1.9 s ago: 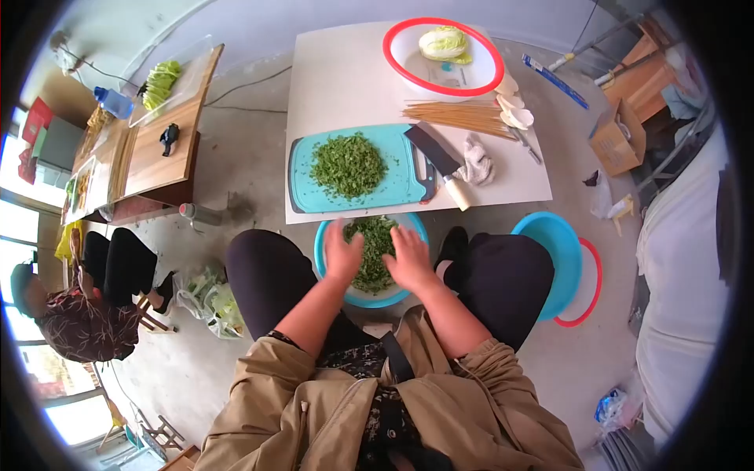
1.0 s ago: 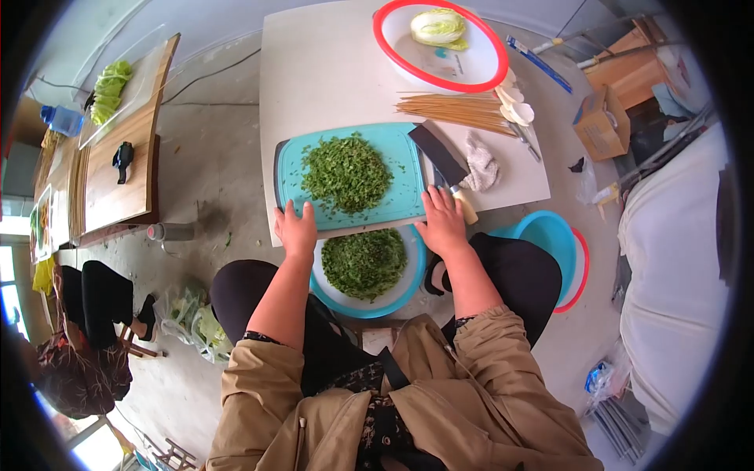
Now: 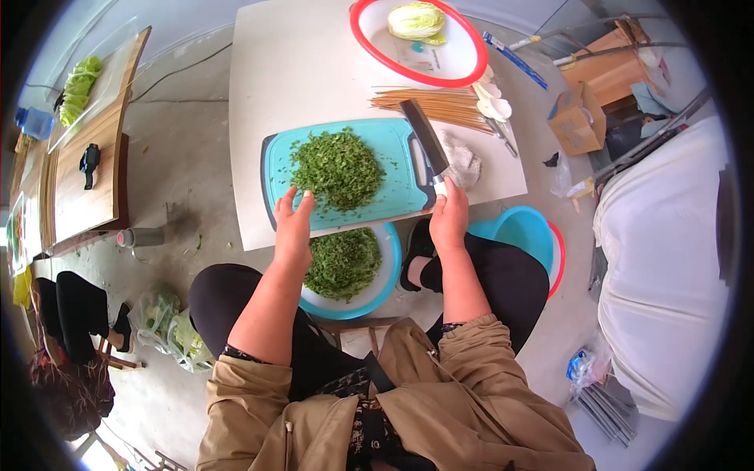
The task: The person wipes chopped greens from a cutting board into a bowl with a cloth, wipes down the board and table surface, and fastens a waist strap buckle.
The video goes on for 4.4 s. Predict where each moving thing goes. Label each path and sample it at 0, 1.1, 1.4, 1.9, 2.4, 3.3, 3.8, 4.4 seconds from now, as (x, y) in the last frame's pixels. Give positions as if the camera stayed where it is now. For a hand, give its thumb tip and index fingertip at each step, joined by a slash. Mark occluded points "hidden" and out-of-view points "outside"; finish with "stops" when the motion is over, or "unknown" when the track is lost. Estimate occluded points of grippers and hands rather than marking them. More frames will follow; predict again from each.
cleaver with pale handle: (429, 146) (486, 170) stops
white cloth: (463, 162) (452, 159) (431, 161) (439, 184) (429, 177) (407, 208) (404, 177) (417, 202)
left hand: (304, 195)/(295, 188) (296, 193)/(295, 186) (282, 197)/(275, 193) (280, 198)/(275, 194) (290, 197)/(278, 193) (291, 202)/(277, 200) (283, 201)/(270, 202) (281, 209)/(273, 210)
right hand: (439, 198)/(446, 178) (457, 176)/(453, 162) (435, 187)/(426, 174) (448, 186)/(448, 177) (429, 180)/(429, 166) (407, 213)/(404, 202) (408, 188)/(402, 172) (415, 218)/(418, 199)

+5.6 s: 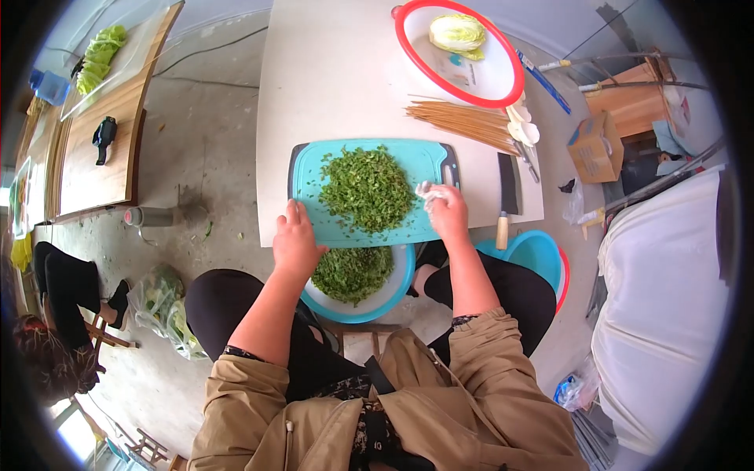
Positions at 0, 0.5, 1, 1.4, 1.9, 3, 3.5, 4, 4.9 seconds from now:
white cloth: (428, 193) (408, 134) (324, 151) (322, 200) (297, 196) (331, 228) (323, 182) (337, 235) (349, 251)
pile of chopped greens: (366, 188) (366, 188) (353, 195) (361, 203) (370, 192) (386, 194) (388, 190) (384, 193) (402, 213)
left hand: (321, 251)/(296, 205) (319, 249)/(296, 204) (315, 250)/(297, 204) (316, 248)/(301, 213) (297, 233)/(293, 208) (302, 244)/(300, 209) (300, 239)/(299, 210) (305, 245)/(299, 209) (310, 246)/(299, 203)
right hand: (436, 201)/(430, 190) (417, 143)/(413, 122) (340, 152)/(321, 146) (336, 192)/(320, 200) (304, 199)/(298, 200) (338, 230)/(330, 229) (333, 187)/(318, 181) (343, 239)/(336, 242) (364, 247)/(347, 251)

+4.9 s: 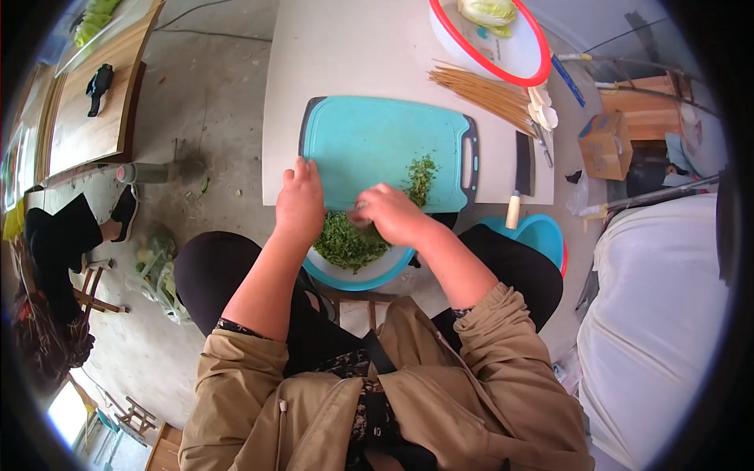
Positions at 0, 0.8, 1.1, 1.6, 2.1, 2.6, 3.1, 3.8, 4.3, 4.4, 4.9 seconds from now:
white cloth: (359, 215) (417, 144) (415, 149) (423, 185) (392, 215) (362, 240) (406, 226) (356, 252) (350, 224) (372, 203) (380, 199)
right hand: (375, 213)/(357, 216) (430, 152)/(409, 148) (432, 163)/(413, 147) (438, 199)/(422, 180) (409, 230)/(393, 212) (381, 260)/(364, 241) (427, 233)/(420, 219) (385, 242)/(373, 239) (375, 224)/(362, 216) (397, 195)/(386, 179) (402, 203)/(387, 198)

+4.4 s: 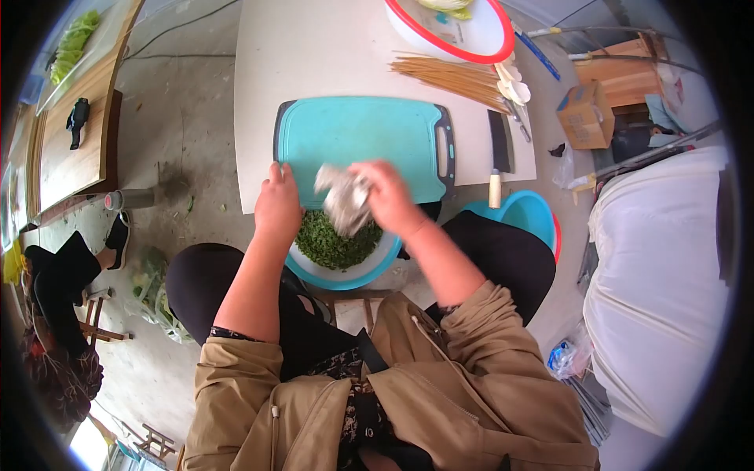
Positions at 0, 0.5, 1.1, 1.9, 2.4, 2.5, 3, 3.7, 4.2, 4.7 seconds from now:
white cloth: (344, 197) (355, 193) (305, 167) (348, 231) (340, 171) (311, 229) (323, 157) (319, 284) (420, 150) (380, 176)
left hand: (293, 210)/(282, 166) (296, 209)/(284, 164) (296, 207)/(279, 166) (282, 202)/(282, 147) (292, 186)/(268, 153) (298, 182)/(271, 149) (302, 180)/(273, 155) (295, 207)/(289, 170) stops
right hand: (368, 186)/(355, 171) (377, 194)/(361, 191) (338, 170)/(322, 169) (352, 207)/(344, 214) (302, 190)/(294, 184) (319, 228)/(315, 228) (330, 175)/(328, 173) (336, 274)/(326, 280) (423, 175)/(416, 160) (396, 182)/(387, 164)

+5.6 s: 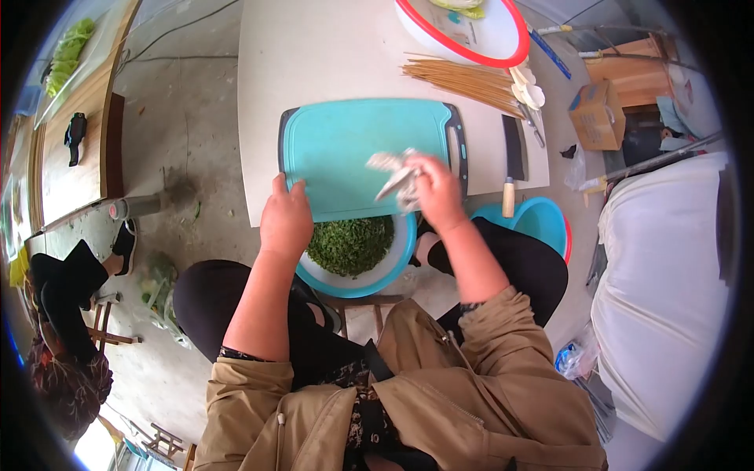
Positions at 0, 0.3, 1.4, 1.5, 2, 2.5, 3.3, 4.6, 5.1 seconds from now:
white cloth: (396, 178) (387, 155) (331, 212) (338, 154) (283, 127) (436, 122) (441, 181) (392, 203) (381, 168)
left hand: (303, 199)/(298, 185) (325, 191)/(297, 182) (257, 170)/(269, 166) (245, 166)/(284, 167) (317, 227)/(308, 191) (320, 226)/(312, 188) (318, 226)/(312, 189) (324, 197)/(316, 187) (317, 207)/(315, 187)
right hand: (416, 183)/(400, 167) (396, 179)/(389, 160) (339, 189)/(322, 192) (345, 145)/(332, 139) (289, 148)/(277, 136) (443, 129)/(438, 114) (442, 192)/(438, 176) (429, 179)/(385, 180) (392, 187)/(386, 164)

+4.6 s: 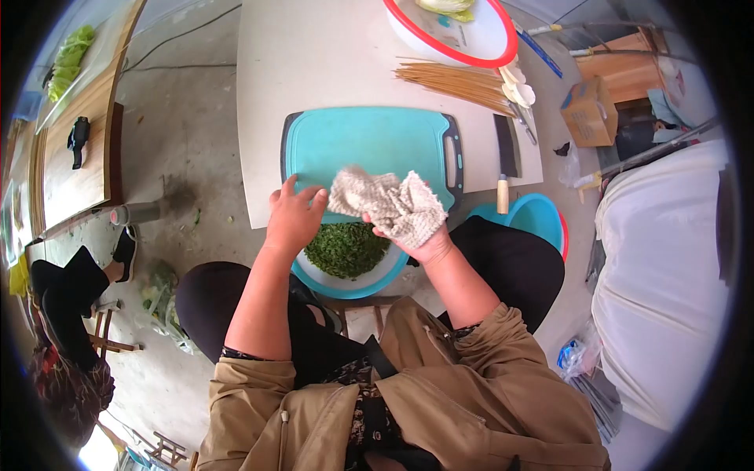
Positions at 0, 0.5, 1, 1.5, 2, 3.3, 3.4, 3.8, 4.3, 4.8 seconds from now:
turquoise cutting board: (371, 162) (371, 164) (370, 164) (371, 164) (374, 166) (382, 165) (382, 165) (382, 165) (370, 165) (349, 180)
white cloth: (388, 203) (377, 170) (400, 131) (417, 168) (360, 297) (405, 281) (409, 296) (494, 175) (488, 113) (488, 113)
left hand: (322, 198)/(314, 188) (315, 208)/(313, 189) (310, 196)/(296, 173) (318, 185)/(295, 170) (333, 202)/(315, 182) (412, 292)/(419, 275) (425, 293)/(431, 279) (370, 235)/(362, 206) (348, 247)/(350, 218) (345, 296)/(331, 291)
right hand: (422, 177)/(380, 179) (387, 187)/(381, 164) (403, 144)/(402, 125) (436, 180)/(429, 168) (385, 295)/(359, 272) (409, 324)/(424, 286) (420, 306)/(420, 275) (515, 175)/(527, 149) (445, 188)/(464, 175) (460, 197)/(444, 188)

